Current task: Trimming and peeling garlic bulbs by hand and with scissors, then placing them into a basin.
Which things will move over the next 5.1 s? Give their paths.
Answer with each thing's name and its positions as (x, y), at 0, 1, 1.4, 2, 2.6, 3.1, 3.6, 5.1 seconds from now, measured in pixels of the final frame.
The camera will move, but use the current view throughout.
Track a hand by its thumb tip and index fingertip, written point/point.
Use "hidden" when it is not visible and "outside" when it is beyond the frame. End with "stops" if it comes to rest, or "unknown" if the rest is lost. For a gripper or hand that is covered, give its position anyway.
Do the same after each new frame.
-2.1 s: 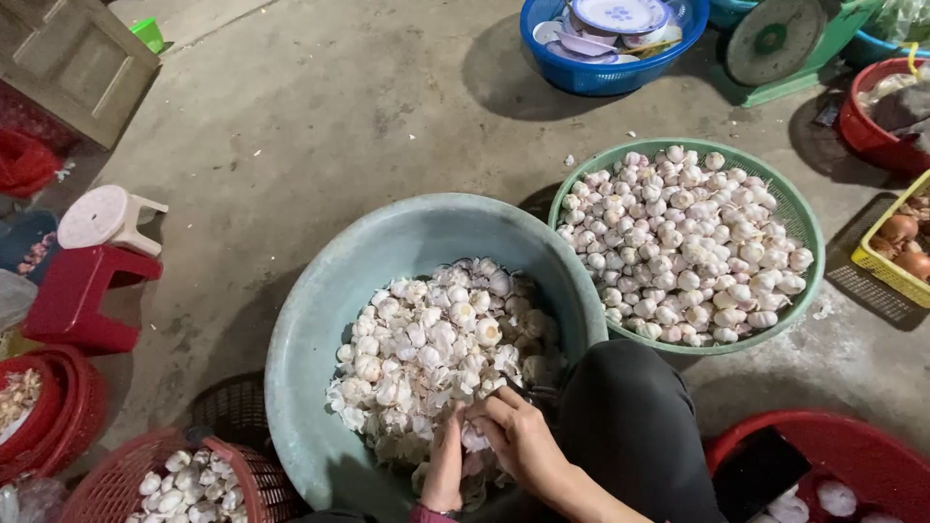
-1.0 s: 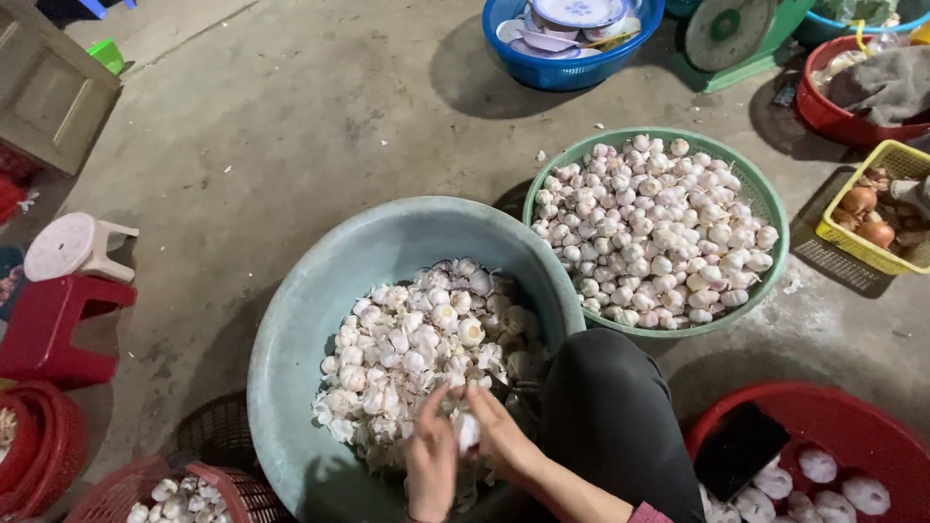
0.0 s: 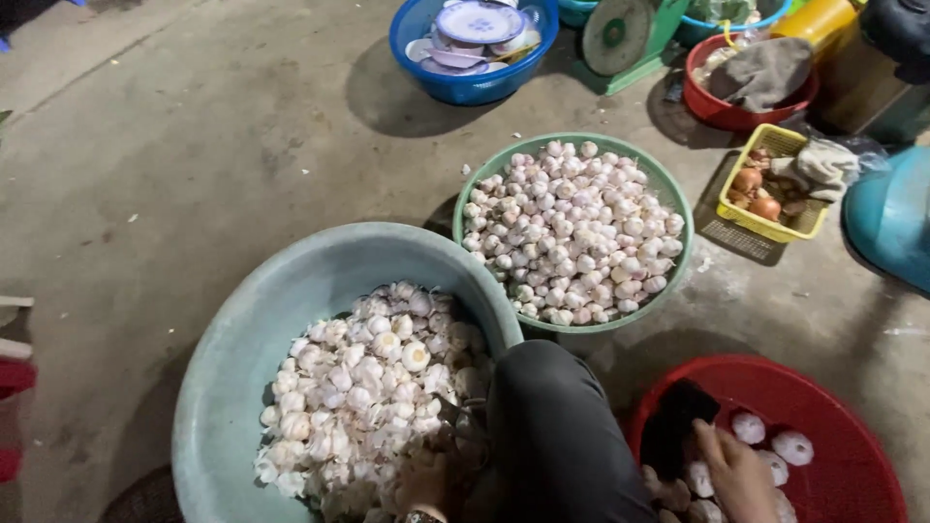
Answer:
left hand: (433, 454)/(436, 447) (331, 477)/(366, 451) (345, 473)/(376, 465) (383, 485)/(375, 453) (351, 479)/(354, 446) (394, 485)/(375, 451) (380, 496)/(354, 456) (353, 475)/(383, 472)
right hand: (701, 433)/(707, 448) (372, 454)/(355, 447) (381, 439)/(363, 443) (377, 453)/(370, 458) (391, 431)/(399, 451) (381, 446)/(377, 451) (394, 462)/(409, 466) (370, 453)/(340, 465)

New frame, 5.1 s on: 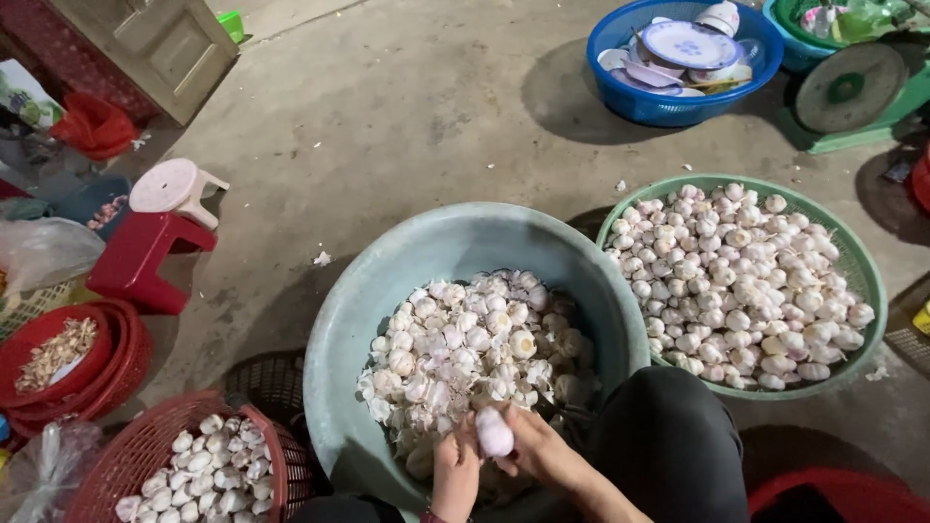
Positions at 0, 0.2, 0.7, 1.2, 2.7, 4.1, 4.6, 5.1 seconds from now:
garlic bulb: (494, 433) (506, 426) (484, 415) (469, 428) (457, 444) hidden hidden hidden
left hand: (468, 424)/(489, 434) (483, 443)/(468, 397) (488, 445)/(478, 395) (446, 413)/(472, 392) (443, 429)/(461, 432) (461, 431)/(454, 429) (452, 430)/(442, 439) (433, 397)/(446, 430)
right hand: (507, 409)/(471, 408) (513, 393)/(471, 426) (498, 419)/(494, 440) (497, 449)/(494, 466) (488, 444)/(493, 431) (479, 437)/(474, 430) (479, 437)/(473, 429) (469, 419)/(462, 408)

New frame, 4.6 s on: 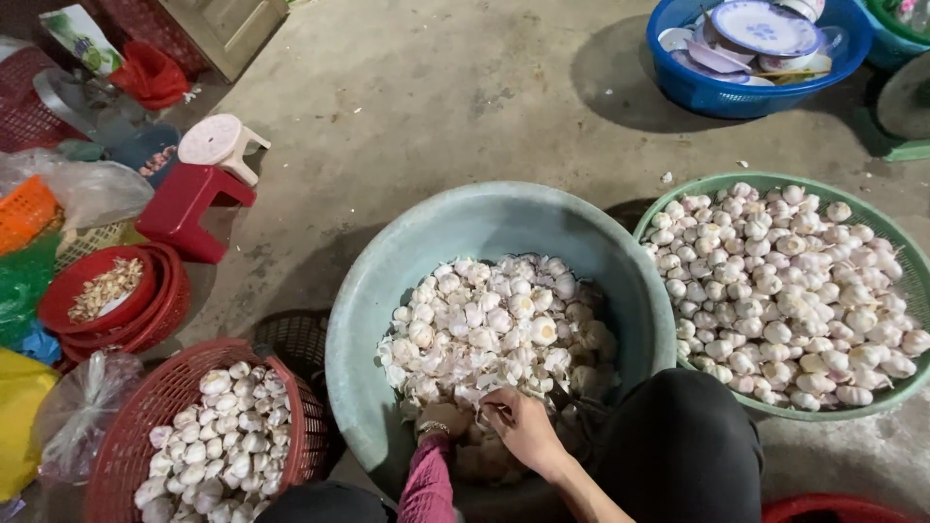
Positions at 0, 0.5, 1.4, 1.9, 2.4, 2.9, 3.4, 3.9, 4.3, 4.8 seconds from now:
garlic bulb: hidden (467, 398) (491, 419) (482, 409) (495, 417) (503, 410) (494, 403) (497, 423) (517, 415) (503, 400)
left hand: (466, 403)/(455, 410) (449, 370)/(458, 404) (475, 406)/(489, 421) (455, 402)/(482, 394) (468, 411)/(460, 382) (485, 407)/(483, 375) (466, 412)/(481, 379) (471, 393)/(488, 386) (519, 436)/(505, 426) (511, 420)/(495, 369)
right hand: (491, 415)/(485, 406) (482, 396)/(476, 385) (498, 396)/(490, 412) (516, 385)/(508, 409) (512, 391)/(498, 403) (516, 392)/(513, 378) (529, 389)/(515, 391) (511, 389)/(484, 384) (532, 380)/(509, 406) (521, 386)/(508, 386)

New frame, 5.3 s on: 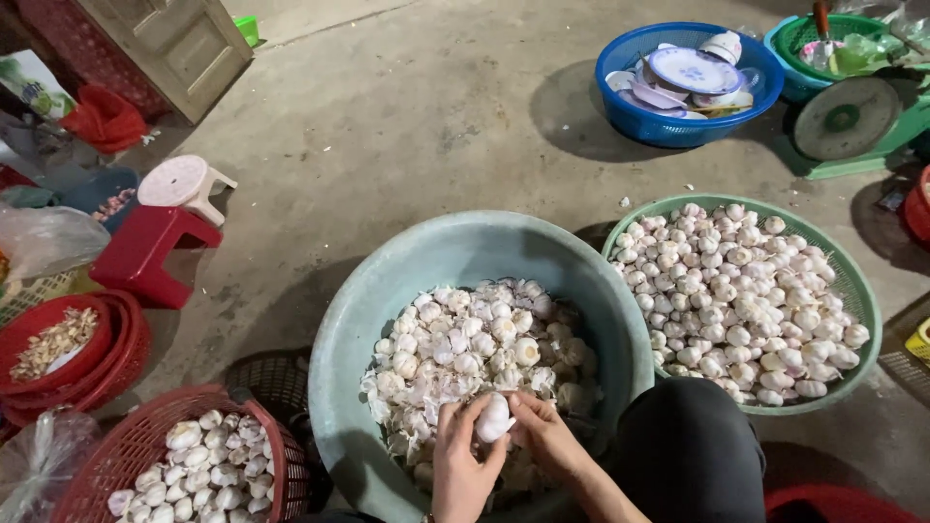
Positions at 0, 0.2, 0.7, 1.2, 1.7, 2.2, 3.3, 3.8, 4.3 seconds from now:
garlic bulb: (493, 417) (494, 414) (497, 415) (468, 403) (428, 414) (433, 408) (467, 415) outside hidden
purple-handled scissors: (578, 423) (578, 423) (573, 425) (570, 427) (567, 428) (521, 452) (541, 454) (834, 464) hidden
left hand: (503, 439)/(488, 397) (503, 441)/(494, 398) (486, 417)/(497, 398) (438, 398)/(468, 387) (401, 405)/(428, 387) (400, 408)/(434, 392) (440, 396)/(464, 383) (494, 408)/(510, 386) (536, 424)/(530, 389)
right hand: (516, 402)/(497, 400) (514, 403)/(495, 392) (513, 406)/(498, 390) (561, 403)/(575, 399) (571, 436)/(591, 417) (528, 483)/(541, 436) (533, 469)/(539, 460) outside/(758, 494) outside/(749, 486)

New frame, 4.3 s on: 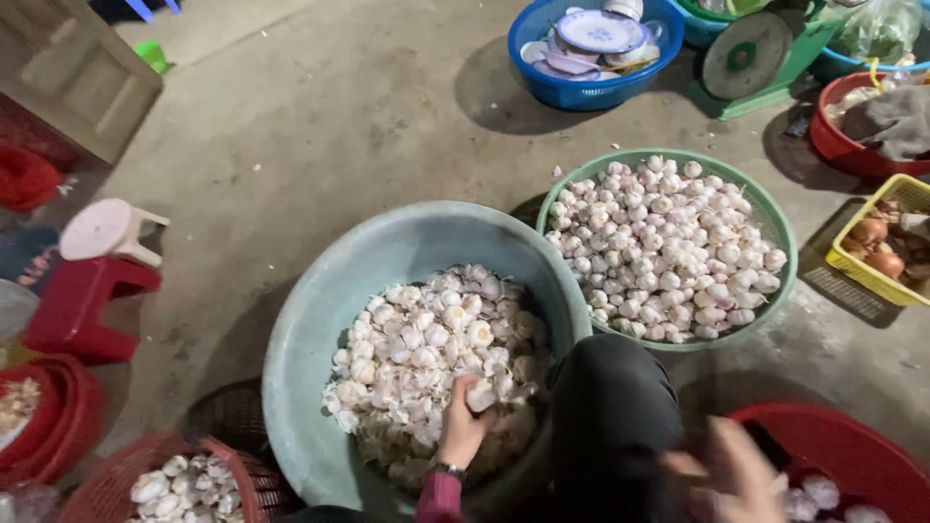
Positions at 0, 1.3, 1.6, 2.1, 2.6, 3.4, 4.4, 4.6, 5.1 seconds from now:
garlic bulb: (481, 395) (380, 453) (301, 512) (372, 506) (451, 507) (457, 503) hidden hidden hidden
purple-handled scissors: hidden (485, 415) (477, 403) (487, 439) (464, 435) (464, 429) (799, 455) (722, 436) (547, 394)
left hand: (492, 413)/(480, 381) (354, 460)/(381, 436) outside/(283, 490) outside/(359, 487) (444, 514)/(446, 469) outside/(447, 486) (479, 404)/(481, 397) (515, 404)/(505, 385) (476, 408)/(470, 399)
right hand: (696, 495)/(684, 428) (483, 453)/(483, 410) (479, 444)/(485, 433) (480, 459)/(474, 444) (455, 475)/(458, 488) (459, 471)/(462, 472) (853, 463)/(838, 454) unknown

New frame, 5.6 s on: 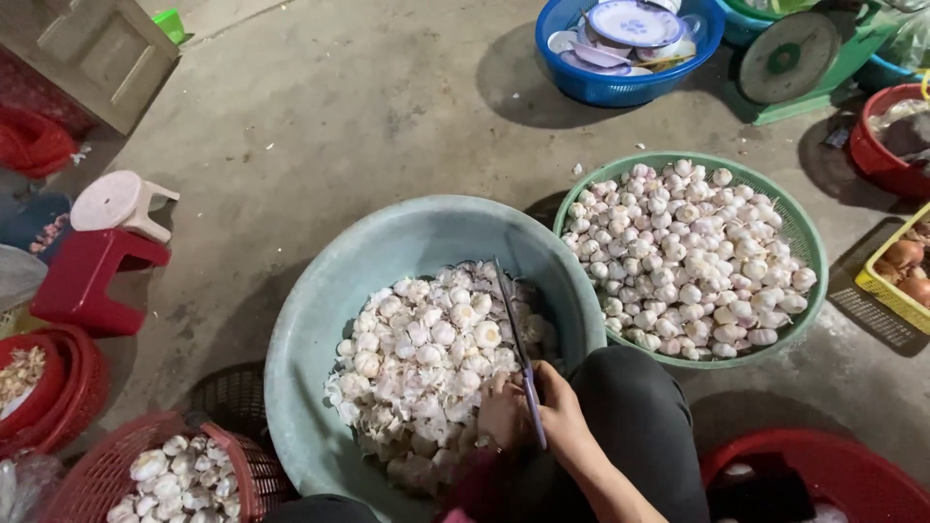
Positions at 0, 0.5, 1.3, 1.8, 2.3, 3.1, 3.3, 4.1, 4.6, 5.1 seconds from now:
garlic bulb: hidden hidden (463, 423) (473, 421) (470, 425) (483, 439) (459, 427) (482, 440) (481, 454) (486, 465)
purple-handled scissors: (523, 363) (514, 363) (504, 380) (510, 378) (513, 377) (513, 373) (495, 395) stops
left hand: (525, 400)/(521, 389) (501, 389)/(507, 395) (443, 433)/(438, 406) (474, 446)/(462, 405) (476, 452)/(470, 405) (490, 457)/(480, 406) (461, 440)/(457, 402) (490, 453)/(478, 405) (460, 430)/(466, 424) (480, 457)/(477, 432)
right hand: (515, 399)/(515, 380) (500, 399)/(512, 383) (485, 425)/(480, 415) (494, 408)/(485, 418) (492, 408)/(494, 411) (499, 431)/(501, 404) (496, 428)/(497, 406) (495, 422)/(488, 428) (492, 441)/(488, 431) (492, 435)/(488, 430)

